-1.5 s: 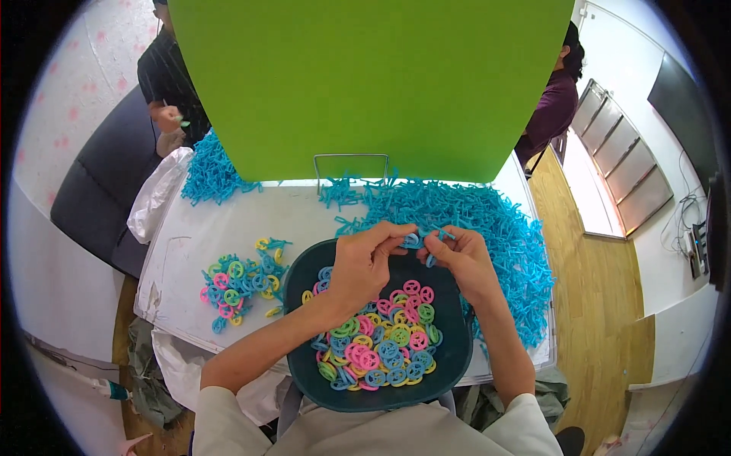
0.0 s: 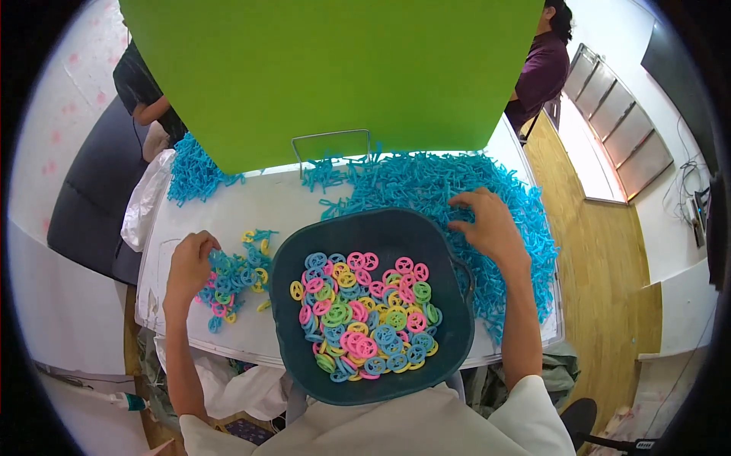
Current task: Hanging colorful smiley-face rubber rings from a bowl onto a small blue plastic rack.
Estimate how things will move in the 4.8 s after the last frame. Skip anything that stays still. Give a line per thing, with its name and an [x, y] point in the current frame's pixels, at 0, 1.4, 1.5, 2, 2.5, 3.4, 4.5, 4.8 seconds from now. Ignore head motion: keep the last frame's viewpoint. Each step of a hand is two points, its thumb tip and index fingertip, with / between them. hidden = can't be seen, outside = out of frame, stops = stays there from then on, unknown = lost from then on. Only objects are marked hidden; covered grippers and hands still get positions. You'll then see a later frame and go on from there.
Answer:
small blue plastic rack: hidden [430, 211] [427, 220] [413, 217] [415, 220] [410, 217] stops
left hand: [208, 242]/[213, 242] [397, 205]/[395, 198] [399, 207]/[400, 202] [387, 206]/[391, 202] [386, 213]/[388, 209] [386, 213]/[386, 210] [385, 216]/[390, 210] [379, 209]/[387, 200]
right hand: [456, 220]/[454, 203] [437, 190]/[417, 201] [433, 195]/[415, 210] [411, 228]/[410, 211] [410, 226]/[412, 220] [406, 225]/[407, 222] [410, 222]/[416, 218] [406, 225]/[411, 216]

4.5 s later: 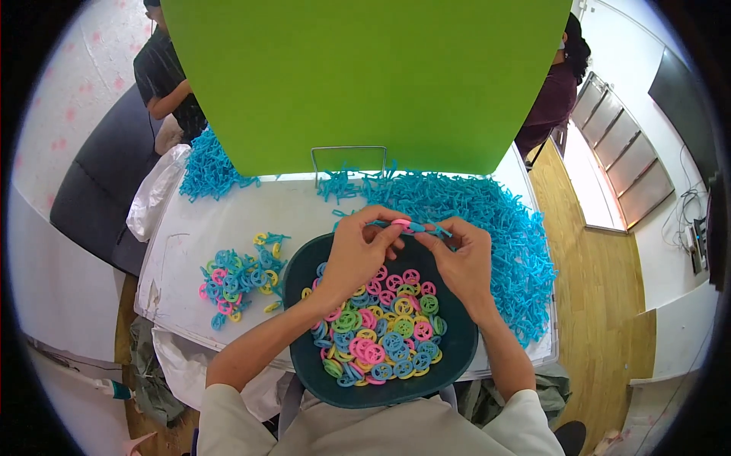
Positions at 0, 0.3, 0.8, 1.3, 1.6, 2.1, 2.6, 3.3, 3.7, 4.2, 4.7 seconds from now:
pink smiley-face ring: [402, 226] [399, 226] [410, 233] [413, 231] [412, 234] [404, 233] [414, 240] [429, 251] [438, 253] [423, 260] [416, 256]
left hand: [399, 229]/[404, 224] [395, 222]/[402, 214] [393, 228]/[408, 220] [401, 235]/[410, 222] [403, 235]/[411, 223] [406, 234]/[406, 225] [366, 281]/[380, 269] [401, 226]/[396, 225] [396, 232]/[390, 233] [399, 225]/[393, 220] [394, 224]/[401, 215]
right hand: [422, 237]/[427, 234] [417, 239]/[422, 231] [432, 227]/[423, 237] [432, 227]/[424, 230] [432, 226]/[422, 234] [424, 224]/[421, 209] [446, 218]/[422, 204] [416, 232]/[408, 222] [408, 243]/[407, 228] [419, 236]/[421, 209] [420, 235]/[421, 225]

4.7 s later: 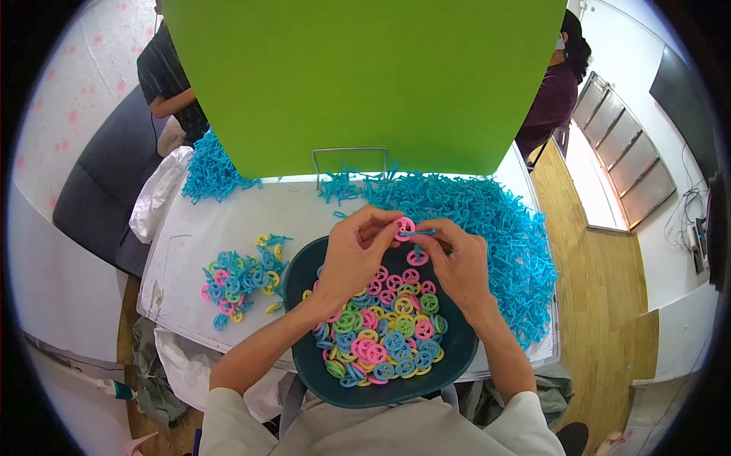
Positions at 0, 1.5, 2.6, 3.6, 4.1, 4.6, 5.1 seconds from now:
pink smiley-face ring: [403, 229] [240, 243] hidden hidden hidden hidden hidden
small blue plastic rack: hidden hidden [474, 211] [424, 236] stops
left hand: [395, 225]/[402, 216] [229, 250]/[240, 247] [403, 239]/[401, 233] [398, 226]/[395, 226] [399, 224]/[396, 228] [396, 223]/[405, 211] [403, 235]/[411, 220]
right hand: [420, 236]/[422, 226] [460, 242]/[458, 225] [464, 220]/[466, 212] [420, 242]/[425, 234] [423, 237]/[429, 231] [418, 240]/[420, 222] [419, 243]/[418, 236]

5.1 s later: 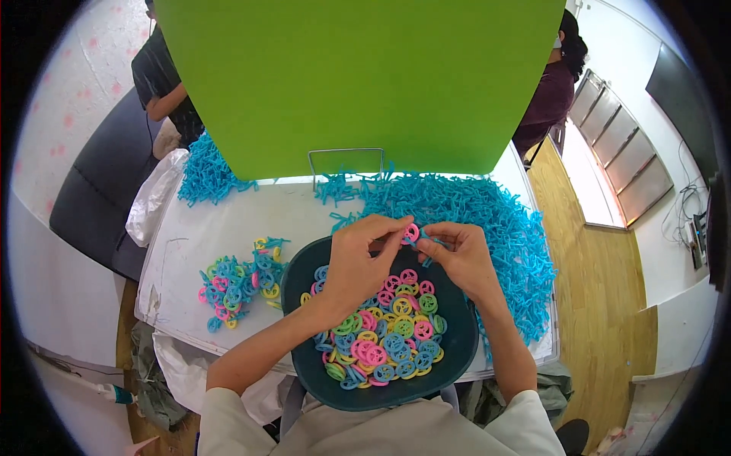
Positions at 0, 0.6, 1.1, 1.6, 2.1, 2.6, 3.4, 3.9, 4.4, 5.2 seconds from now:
small blue plastic rack: [424, 236] [432, 247] [432, 246] [427, 243] [421, 238] [415, 252] [423, 223] [419, 231] [421, 228] [417, 237]
pink smiley-face ring: [410, 234] [417, 241] [415, 244] [410, 244] [398, 236] [412, 244] [434, 255] [436, 248] [425, 262] [412, 263]
left hand: [401, 235]/[410, 220] [409, 243]/[417, 225] [406, 246]/[417, 229] [403, 243]/[411, 228] [394, 229]/[403, 222] [403, 231]/[410, 235] [393, 228]/[391, 224] [397, 233]/[401, 225] [397, 232]/[398, 226] [395, 222]/[398, 216]
right hand: [418, 243]/[416, 236] [427, 240]/[419, 241] [423, 241]/[416, 239] [419, 239]/[414, 239] [414, 240]/[413, 231] [413, 260]/[406, 239] [418, 231]/[415, 222] [410, 240]/[413, 229] [414, 236]/[416, 217] [414, 238]/[415, 229]

